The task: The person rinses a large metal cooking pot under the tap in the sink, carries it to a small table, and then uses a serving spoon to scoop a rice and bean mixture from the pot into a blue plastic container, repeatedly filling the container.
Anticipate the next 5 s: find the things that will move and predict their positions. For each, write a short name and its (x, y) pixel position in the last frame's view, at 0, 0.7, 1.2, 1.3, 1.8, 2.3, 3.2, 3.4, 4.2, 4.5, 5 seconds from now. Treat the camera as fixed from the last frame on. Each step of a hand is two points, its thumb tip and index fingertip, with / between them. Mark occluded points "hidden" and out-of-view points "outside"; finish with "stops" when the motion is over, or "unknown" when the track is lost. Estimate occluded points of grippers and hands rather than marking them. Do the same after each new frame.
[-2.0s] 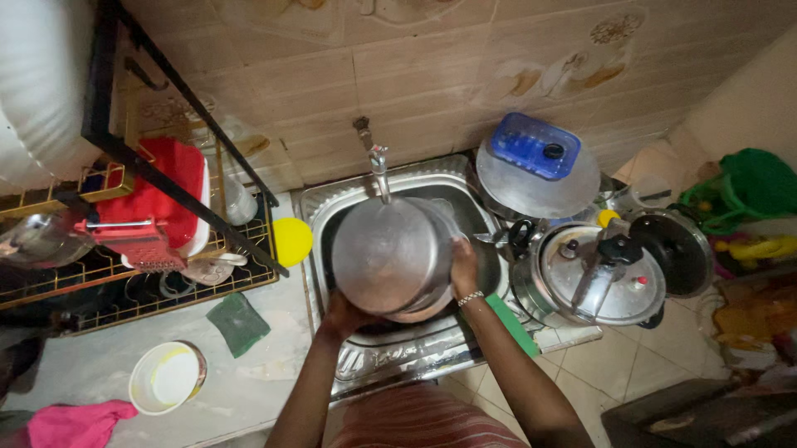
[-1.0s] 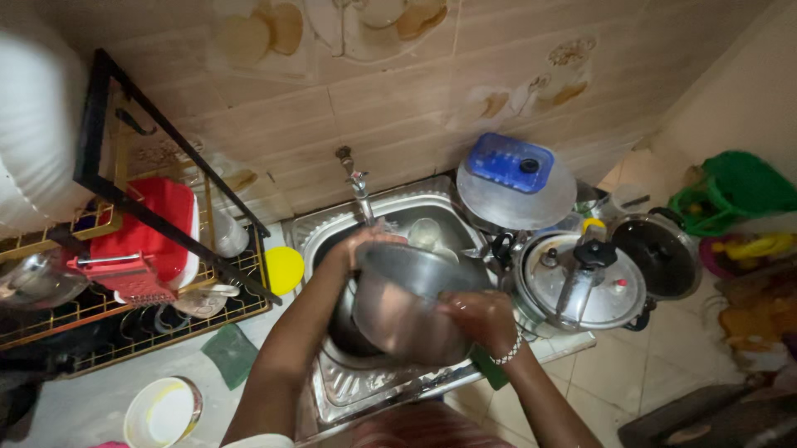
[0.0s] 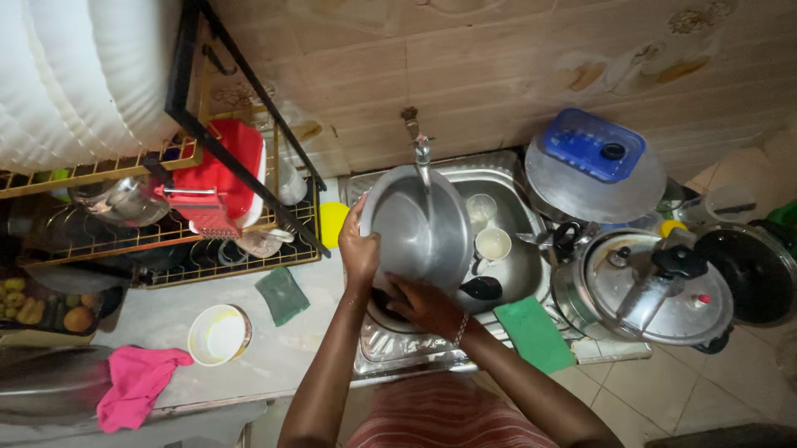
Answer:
large metal cooking pot: (416, 233) (409, 243) (423, 246) (429, 246) (409, 249) (429, 241) (427, 251) (424, 252) (418, 245) (407, 244) (412, 236)
left hand: (375, 236)/(366, 197) (370, 249)/(362, 208) (378, 242)/(368, 210) (380, 239)/(373, 210) (371, 245)/(364, 204) (380, 239)/(375, 207) (380, 253)/(378, 210) (377, 253)/(374, 211) (374, 250)/(365, 207) (365, 249)/(352, 205) (374, 248)/(354, 210)
right hand: (389, 305)/(388, 273) (400, 219)/(403, 212) (400, 242)/(387, 243) (383, 236)/(372, 223) (394, 228)/(397, 219) (380, 281)/(381, 270) (400, 233)/(407, 230) (429, 247)/(438, 252) (424, 219)/(435, 212) (410, 238)/(416, 238) (416, 293)/(422, 271)

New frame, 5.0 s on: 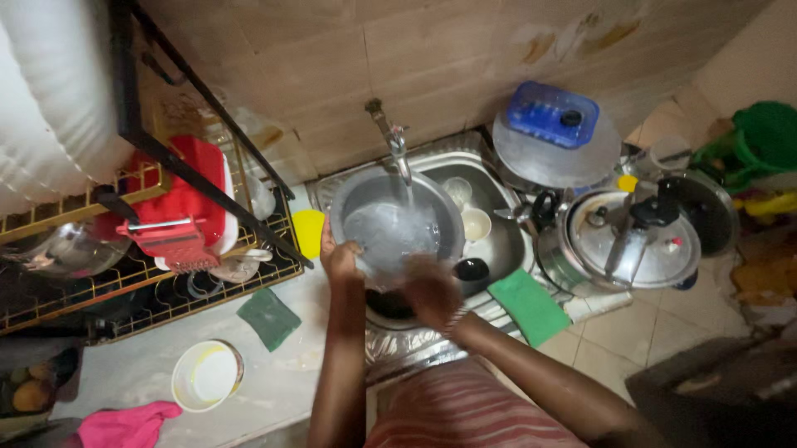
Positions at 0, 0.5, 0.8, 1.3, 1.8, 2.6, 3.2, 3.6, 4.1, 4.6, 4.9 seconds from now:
large metal cooking pot: (395, 229) (388, 243) (378, 243) (415, 228) (439, 228) (480, 222) (415, 256) (387, 228) (360, 240) (359, 260) (360, 275)
left hand: (358, 247)/(331, 211) (350, 255)/(332, 215) (339, 260)/(315, 221) (371, 264)/(354, 230) (403, 278)/(395, 247) (449, 264)/(463, 245) (362, 250)/(372, 245) (324, 235)/(335, 231) (298, 266)/(305, 257) (299, 300)/(299, 291) (303, 325)/(307, 316)
right hand: (407, 285)/(409, 262) (375, 233)/(378, 232) (384, 254)/(392, 252) (428, 265)/(438, 240) (474, 233)/(482, 187) (458, 265)/(450, 266) (478, 323)/(474, 324) (462, 251)/(449, 261) (416, 167)/(408, 172) (390, 166)/(386, 169) (394, 91)/(396, 88)

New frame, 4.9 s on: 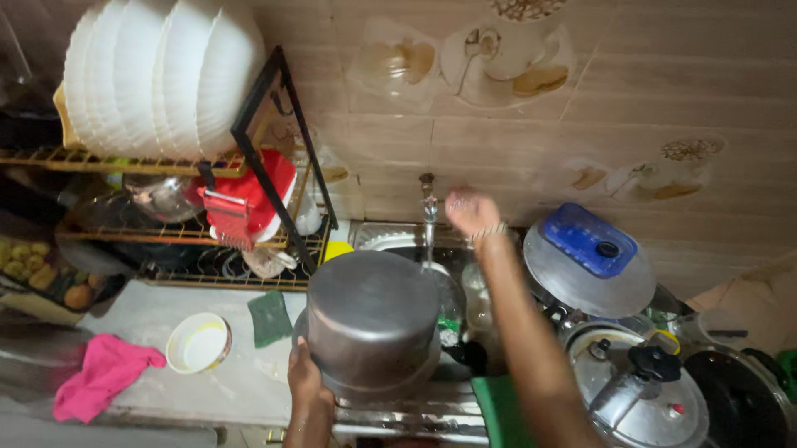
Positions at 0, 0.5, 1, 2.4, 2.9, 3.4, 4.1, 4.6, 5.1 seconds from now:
large metal cooking pot: (369, 324) (370, 328) (356, 340) outside outside outside outside outside outside
left hand: (300, 339)/(309, 335) (300, 347)/(315, 338) (290, 344)/(308, 335) (333, 439)/(350, 390) outside outside outside outside outside
right hand: (466, 185)/(467, 183) (446, 192)/(449, 198) (428, 244)/(426, 248) outside outside outside outside outside outside

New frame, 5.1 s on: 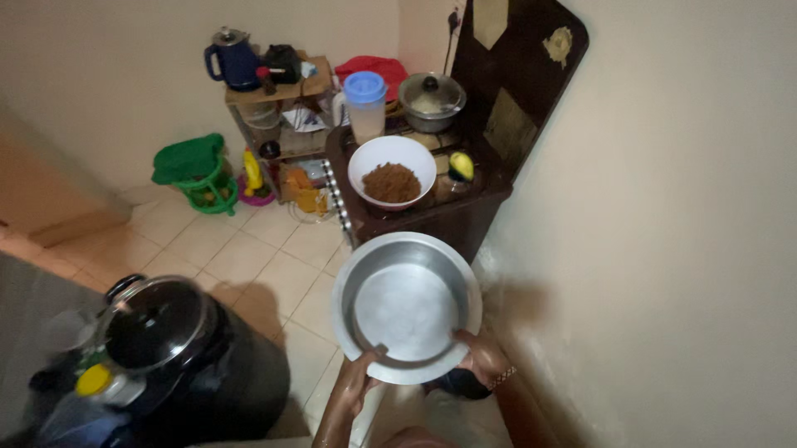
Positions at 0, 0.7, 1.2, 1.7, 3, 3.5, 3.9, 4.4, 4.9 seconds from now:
large metal cooking pot: (406, 306) (411, 219) (429, 133) (443, 89) (447, 97) (446, 104) stops
avocado half: (461, 165) (464, 180) (473, 179) (482, 178) (463, 158) (408, 166) (310, 139) (275, 113) (258, 51)
left hand: (378, 349)/(376, 343) (350, 296)/(365, 286) (389, 207)/(396, 213) (422, 146)/(420, 147) (445, 145)/(439, 167) (396, 185)/(399, 201) (310, 167)/(318, 177) (292, 148)/(297, 155) (286, 104)/(284, 97)
right hand: (447, 331)/(448, 310) (455, 199)/(475, 175) (460, 199)/(484, 173) (470, 190)/(499, 161) (453, 189)/(474, 154) (413, 205)/(412, 175) (314, 190)/(336, 152) (290, 156)/(318, 131) (290, 104)/(308, 103)

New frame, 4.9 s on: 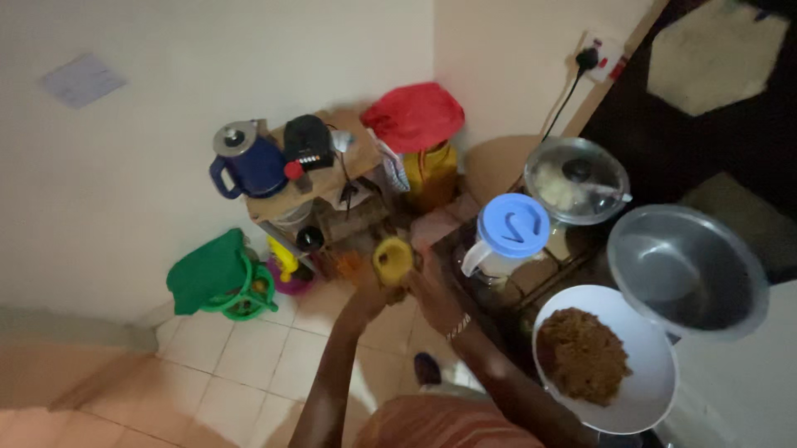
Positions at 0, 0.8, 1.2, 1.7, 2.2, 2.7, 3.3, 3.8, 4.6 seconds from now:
avocado half: (392, 259) (396, 181) (405, 193) (429, 208) (429, 208) hidden hidden hidden hidden
small metal pot of rice: (574, 183) (574, 183) (574, 183) (574, 183) (574, 183) (691, 342) (711, 441) outside outside
glass lid with black knob: (577, 177) (577, 177) (577, 177) (577, 177) (577, 177) (695, 339) (721, 436) outside outside
left hand: (407, 279)/(391, 252) (420, 226)/(398, 211) (423, 225)/(400, 212) (454, 225)/(441, 203) (628, 278)/(627, 278) (694, 270)/(686, 270) (704, 316)/(696, 318) outside outside
right hand: (408, 272)/(419, 246) (444, 254)/(439, 250) (470, 286)/(473, 272) (535, 302)/(545, 282) (676, 418)/(696, 393) (674, 373)/(673, 370) outside outside outside

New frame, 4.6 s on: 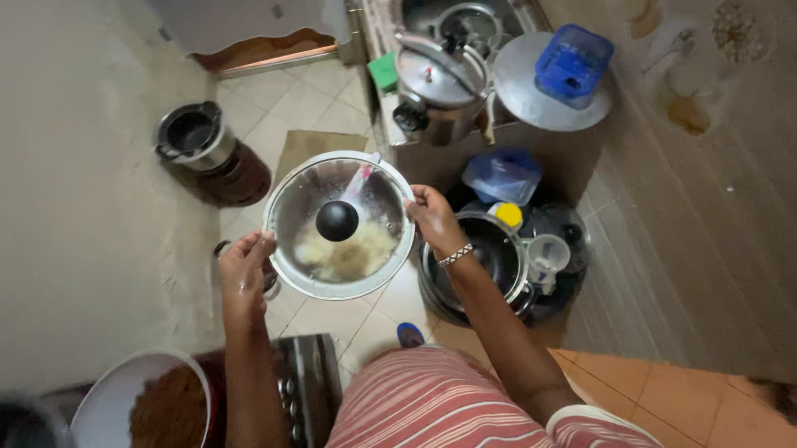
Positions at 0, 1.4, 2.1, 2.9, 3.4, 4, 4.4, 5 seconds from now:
small metal pot of rice: (340, 227) outside outside outside outside outside stops
glass lid with black knob: (339, 221) outside outside outside outside outside outside outside
left hand: (268, 233)/(271, 232) (277, 3)/(283, 11) outside outside outside outside outside outside
right hand: (406, 200)/(403, 193) (380, 24)/(381, 24) outside outside outside outside outside outside

